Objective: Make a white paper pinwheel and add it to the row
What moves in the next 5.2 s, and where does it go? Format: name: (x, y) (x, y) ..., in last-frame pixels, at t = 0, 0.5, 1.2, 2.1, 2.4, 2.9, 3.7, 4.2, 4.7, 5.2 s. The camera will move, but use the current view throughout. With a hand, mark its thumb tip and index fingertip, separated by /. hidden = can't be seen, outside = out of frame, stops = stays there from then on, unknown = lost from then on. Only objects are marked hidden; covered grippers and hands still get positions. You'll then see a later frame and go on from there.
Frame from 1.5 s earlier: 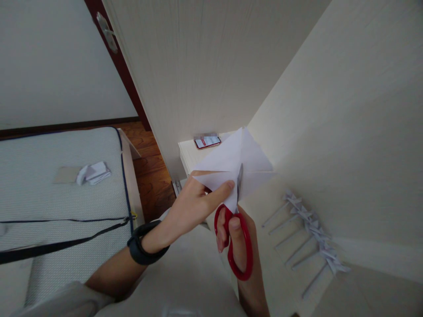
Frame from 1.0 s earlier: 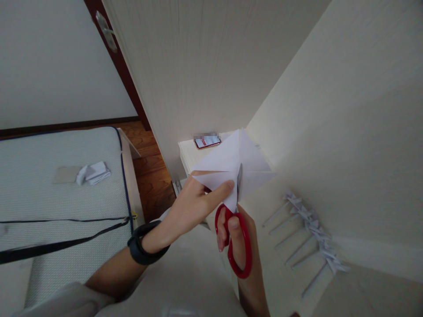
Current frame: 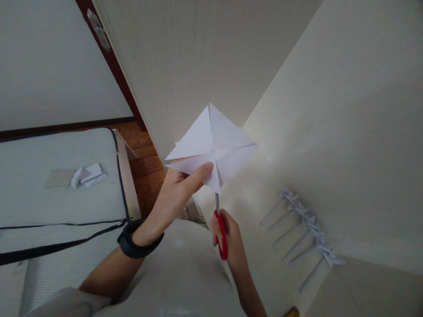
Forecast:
white paper square with diagonal slits: (213, 151) (216, 174) (217, 184) (225, 196) (215, 214) (213, 214) (213, 214) (212, 216) (209, 214) (215, 210)
red-handled scissors: (220, 222) (231, 207) (241, 205) stops
left hand: (210, 164)/(208, 169) (215, 181)/(211, 182) (215, 190)/(213, 185) (209, 200)/(221, 176) (221, 189)/(222, 184) (218, 192)/(217, 192) (224, 188)/(223, 194) (223, 189)/(221, 195) (221, 190)/(219, 195) (228, 190)/(225, 193)
right hand: (211, 214)/(213, 226) (227, 207)/(232, 204) (231, 196)/(225, 193) (239, 192)/(239, 190) (226, 197)/(225, 204) (231, 189)/(231, 190) (231, 194)/(228, 194) (229, 192)/(227, 192) (224, 193)/(221, 191) (229, 190)/(224, 190)

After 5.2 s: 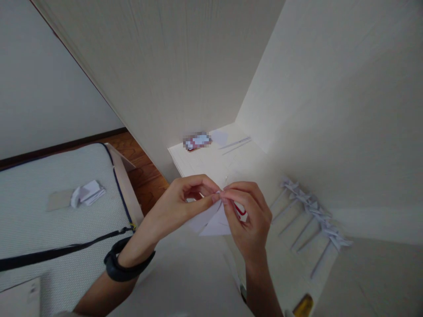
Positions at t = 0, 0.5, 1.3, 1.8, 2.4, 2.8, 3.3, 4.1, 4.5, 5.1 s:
white paper square with diagonal slits: (211, 219) (211, 217) (209, 221) (207, 220) (204, 223) (208, 224) (205, 229) (207, 224) (205, 230) (205, 222)
left hand: (223, 197)/(221, 200) (220, 196)/(219, 198) (216, 199)/(214, 201) (211, 196)/(214, 199) (210, 197)/(211, 199) (212, 198)/(212, 198) (209, 197)/(210, 198) (210, 198)/(209, 200) (209, 199)/(209, 200) (207, 196)/(208, 197)
right hand: (225, 196)/(218, 197) (225, 197)/(220, 197) (217, 197)/(216, 198) stops

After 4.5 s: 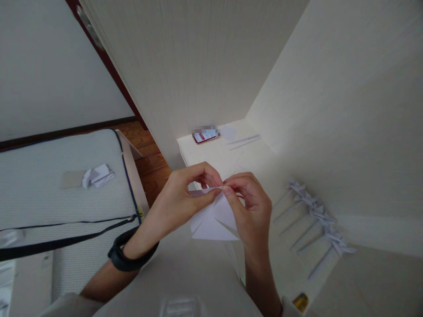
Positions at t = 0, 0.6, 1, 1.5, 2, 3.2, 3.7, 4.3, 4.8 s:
white paper square with diagonal slits: (214, 217) (214, 210) (218, 208) (221, 203) (221, 207) (221, 220) (231, 226) (236, 224) (231, 227)
left hand: (220, 189)/(220, 189) (218, 186)/(219, 187) (219, 185)/(221, 188) (220, 183)/(219, 187) (225, 194)/(224, 198) (231, 193)/(230, 195) (231, 197)/(234, 202) (236, 205)/(225, 190) (233, 202)/(227, 190)
right hand: (225, 186)/(224, 191) (224, 187)/(223, 189) (226, 187)/(226, 188) (228, 184)/(228, 188) (265, 177)/(246, 187) (228, 192)/(230, 195) (231, 193)/(233, 196) (234, 200)/(233, 199) (235, 194)/(236, 197)

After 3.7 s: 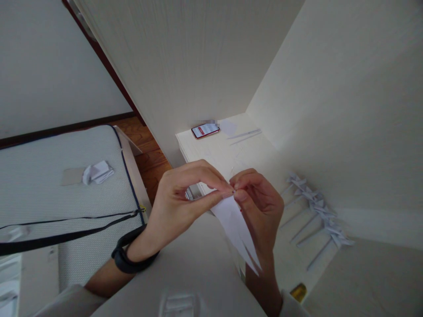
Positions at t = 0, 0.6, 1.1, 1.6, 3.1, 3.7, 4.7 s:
white paper square with diagonal slits: (231, 222) (236, 220) (231, 223) (229, 225) (210, 230) (209, 211) (211, 208)
red-handled scissors: (242, 195) (242, 195) (242, 195) (242, 195) (242, 195) (235, 197) (275, 199)
left hand: (231, 192)/(234, 197) (236, 200)/(224, 185) (233, 198)/(227, 185) (234, 196)/(229, 191) (237, 193)/(231, 191) (227, 178)/(228, 183) (222, 187)/(228, 187)
right hand: (230, 189)/(233, 191) (234, 195)/(233, 194) (236, 190)/(236, 192) (236, 189)/(236, 197) (229, 188)/(234, 193) (234, 192)/(237, 189) (260, 222)/(262, 187)

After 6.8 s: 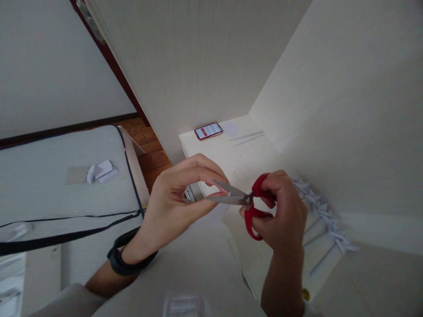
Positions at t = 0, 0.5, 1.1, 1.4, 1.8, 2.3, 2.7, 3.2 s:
white paper square with diagonal slits: (214, 213) (215, 214) (221, 215) (221, 206) (225, 207) (224, 209) (224, 213) (223, 199)
red-handled scissors: (249, 200) (270, 202) (257, 187) (246, 191) (246, 189) (244, 190) (245, 189) (265, 183)
left hand: (225, 189)/(234, 195) (231, 189)/(232, 193) (225, 184)/(226, 185) (223, 182)/(226, 180) (226, 188)/(231, 187) (229, 187)/(224, 192) (226, 181)/(224, 190) (221, 190)/(218, 183)
right hand: (250, 202)/(258, 195) (247, 202)/(265, 189) (224, 198)/(244, 186) (222, 194)/(235, 183) (222, 193)/(234, 182) (219, 196)/(231, 183) (224, 195)/(230, 181) (243, 187)/(248, 180)

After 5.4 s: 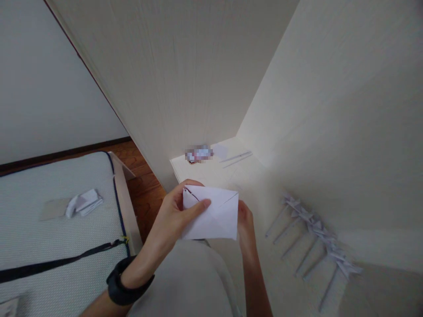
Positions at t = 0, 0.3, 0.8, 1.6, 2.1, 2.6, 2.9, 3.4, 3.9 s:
white paper square with diagonal slits: (211, 212) (225, 214) (250, 236) (241, 260) (246, 255) (244, 252) (244, 261) (240, 268) (244, 266)
left hand: (212, 198)/(202, 194) (223, 199)/(211, 193) (252, 224)/(244, 210) (255, 233)/(254, 239) (256, 233)/(255, 238) (255, 233)/(254, 243) (257, 236)/(256, 248) (250, 240)/(252, 246) (249, 249)/(249, 257)

